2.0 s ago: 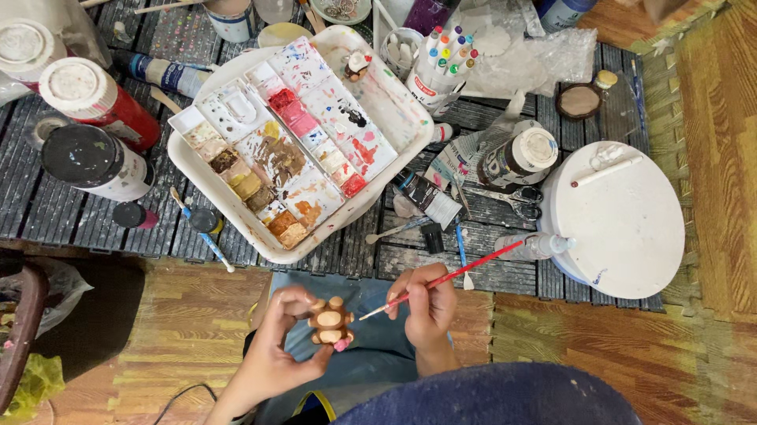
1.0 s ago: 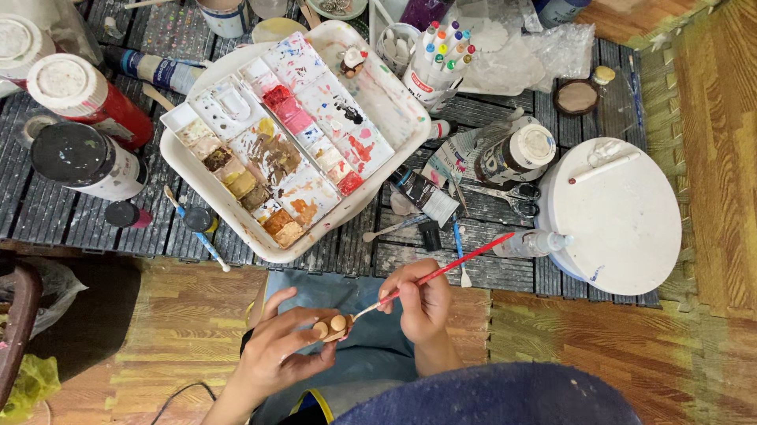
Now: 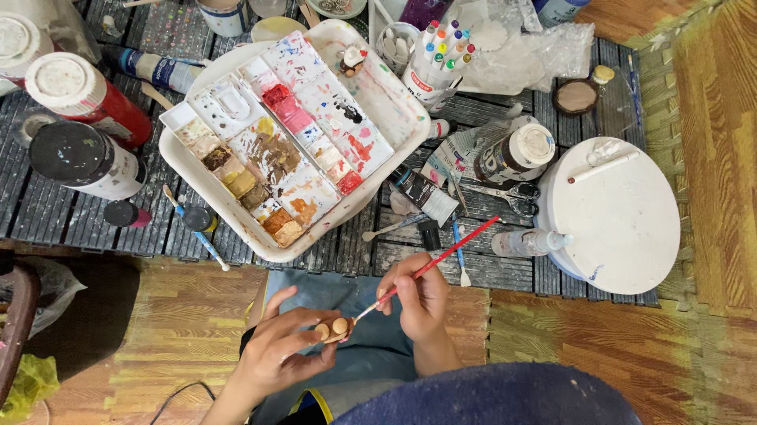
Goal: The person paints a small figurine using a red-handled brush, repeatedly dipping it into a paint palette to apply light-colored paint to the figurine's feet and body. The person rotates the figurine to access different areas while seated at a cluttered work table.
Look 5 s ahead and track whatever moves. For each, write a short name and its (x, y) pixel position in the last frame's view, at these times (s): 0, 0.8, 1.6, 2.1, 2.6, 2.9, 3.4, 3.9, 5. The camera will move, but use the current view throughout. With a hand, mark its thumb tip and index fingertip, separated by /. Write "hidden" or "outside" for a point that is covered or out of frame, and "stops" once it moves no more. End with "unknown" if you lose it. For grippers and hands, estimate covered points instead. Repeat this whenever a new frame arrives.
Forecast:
brown bear figurine keychain: (335, 329) (319, 300) (329, 303) (331, 304) (330, 303) (335, 308) (325, 306) stops
left hand: (333, 342)/(320, 333) (328, 327)/(302, 284) (313, 307)/(344, 284) (316, 306)/(346, 291) (315, 305)/(345, 295) (335, 327)/(329, 284) (329, 331)/(300, 290) (329, 334)/(303, 289) (329, 334)/(306, 289)
right hand: (404, 276)/(397, 277) (417, 265)/(409, 268) (398, 266)/(397, 265) (409, 263)/(405, 261) (403, 265)/(401, 264) (425, 261)/(419, 260) (404, 271)/(398, 272) stops

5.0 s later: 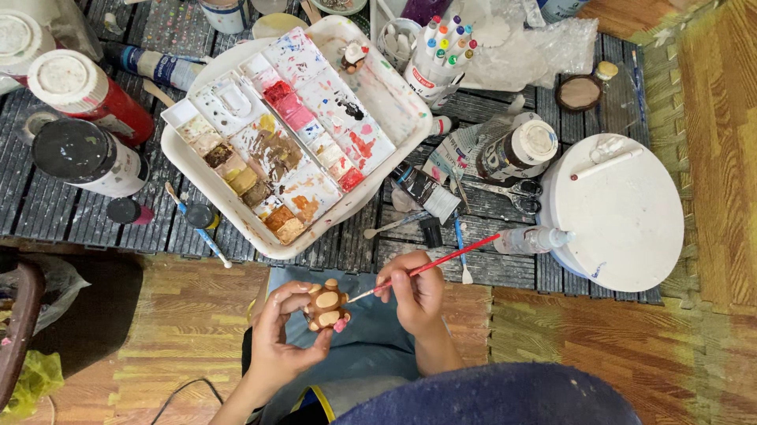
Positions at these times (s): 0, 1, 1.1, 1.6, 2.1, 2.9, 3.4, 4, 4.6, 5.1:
red-handled paintbrush: (426, 267) (428, 268) (426, 270) (428, 274) (430, 285) (432, 292) (435, 284) (431, 277) (433, 290) (433, 290)
left hand: (329, 331)/(306, 287) (327, 334)/(306, 288) (328, 332)/(306, 285) (328, 333)/(305, 287) (329, 328)/(308, 293) (330, 331)/(313, 292) (329, 331)/(314, 295) (331, 333)/(317, 298) (327, 331)/(311, 293) (326, 332)/(308, 287)

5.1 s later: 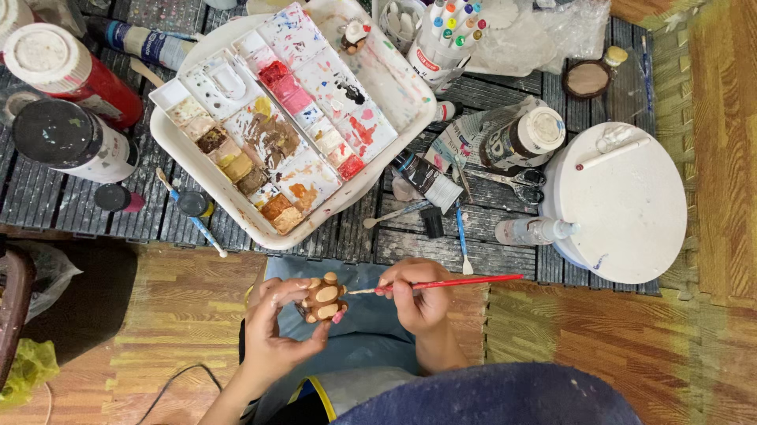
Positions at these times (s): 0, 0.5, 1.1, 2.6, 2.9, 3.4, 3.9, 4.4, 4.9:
brown bear figurine keychain: (325, 297) (324, 296) (322, 293) (311, 288) (310, 288) (316, 287) (315, 289) (253, 294) (233, 291)
red-handled paintbrush: (435, 284) (442, 276) (427, 263) (409, 302) (407, 302) (409, 297) (411, 294) (391, 207) (372, 197)
left hand: (325, 326)/(306, 281) (326, 324)/(304, 279) (322, 317)/(308, 270) (285, 285)/(309, 305) (284, 291)/(312, 309) (291, 296)/(330, 287) (294, 286)/(324, 296) (233, 309)/(269, 278) (219, 310)/(235, 266)
right hand: (398, 277)/(399, 275) (407, 271)/(406, 268) (401, 264)/(396, 261) (373, 299)/(371, 293) (361, 291)/(370, 289) (364, 286)/(373, 283) (366, 283)/(375, 280) (339, 214)/(347, 209) (324, 213)/(336, 210)

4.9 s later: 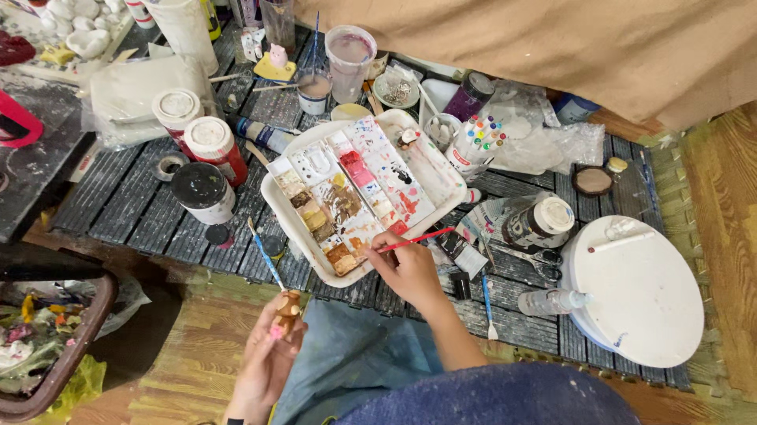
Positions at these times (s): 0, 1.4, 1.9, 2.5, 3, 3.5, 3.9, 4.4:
brown bear figurine keychain: (286, 314) (288, 301) (297, 299) (347, 308) (358, 313) stops
red-handled paintbrush: (408, 243) (395, 237) (435, 245) (452, 319) (453, 323) (455, 322) (435, 333) (435, 333)
left hand: (275, 328)/(289, 295) (295, 322)/(265, 285) (295, 315)/(285, 282) (333, 313)/(358, 288) (340, 319)/(368, 293) (344, 319)/(366, 295) (342, 322)/(361, 287) (338, 322)/(356, 288)
right hand: (369, 253)/(378, 252) (360, 249)/(370, 246) (392, 252)/(389, 253) (411, 311)/(410, 308) (404, 311)/(406, 308) (409, 311)/(408, 306) (402, 319)/(408, 308) (401, 316)/(408, 309)

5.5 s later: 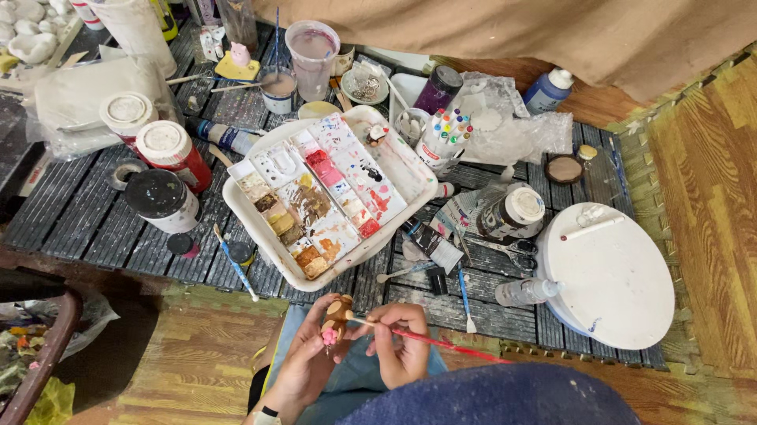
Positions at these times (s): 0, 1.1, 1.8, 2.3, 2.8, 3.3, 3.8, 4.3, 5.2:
red-handled paintbrush: (428, 340) (427, 334) (429, 331) (415, 338) (421, 337) (428, 327) (425, 322) stops
left hand: (317, 334)/(337, 296) (319, 321)/(353, 308) (322, 319)/(353, 303) (318, 315)/(345, 321) (324, 322)/(340, 295) (338, 342)/(309, 309) (343, 345)/(312, 311) stops
right hand: (382, 325)/(387, 318) (375, 323)/(380, 314) (376, 319)/(380, 312) (373, 325)/(378, 318) (382, 321)/(384, 315) (383, 310)/(385, 308) (380, 313)/(382, 307) (384, 310)/(387, 309) (378, 314)/(382, 308)

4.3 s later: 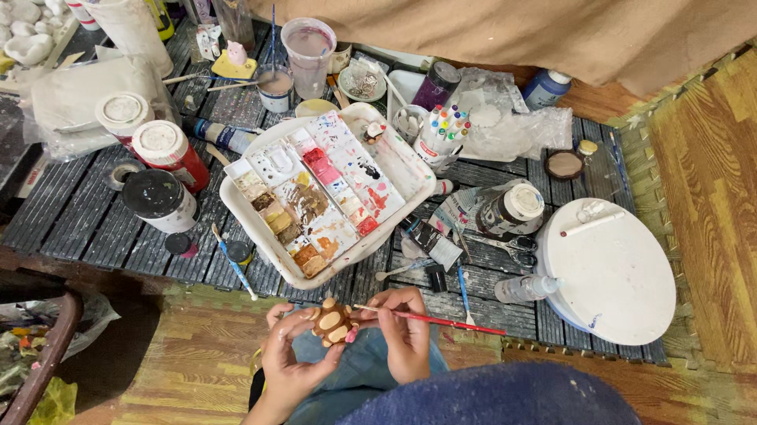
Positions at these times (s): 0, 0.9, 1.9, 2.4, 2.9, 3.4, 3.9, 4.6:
brown bear figurine keychain: (334, 322) (333, 324) (311, 317) (329, 319) (332, 320) stops
left hand: (342, 346)/(309, 312) (341, 348)/(310, 317) (296, 323)/(319, 309) (309, 318)/(334, 332) (313, 317)/(335, 332) (319, 320)/(336, 337) stops
right hand: (383, 310)/(386, 309) (377, 313)/(381, 308) (382, 304)/(382, 303) (371, 317)/(374, 319) stops

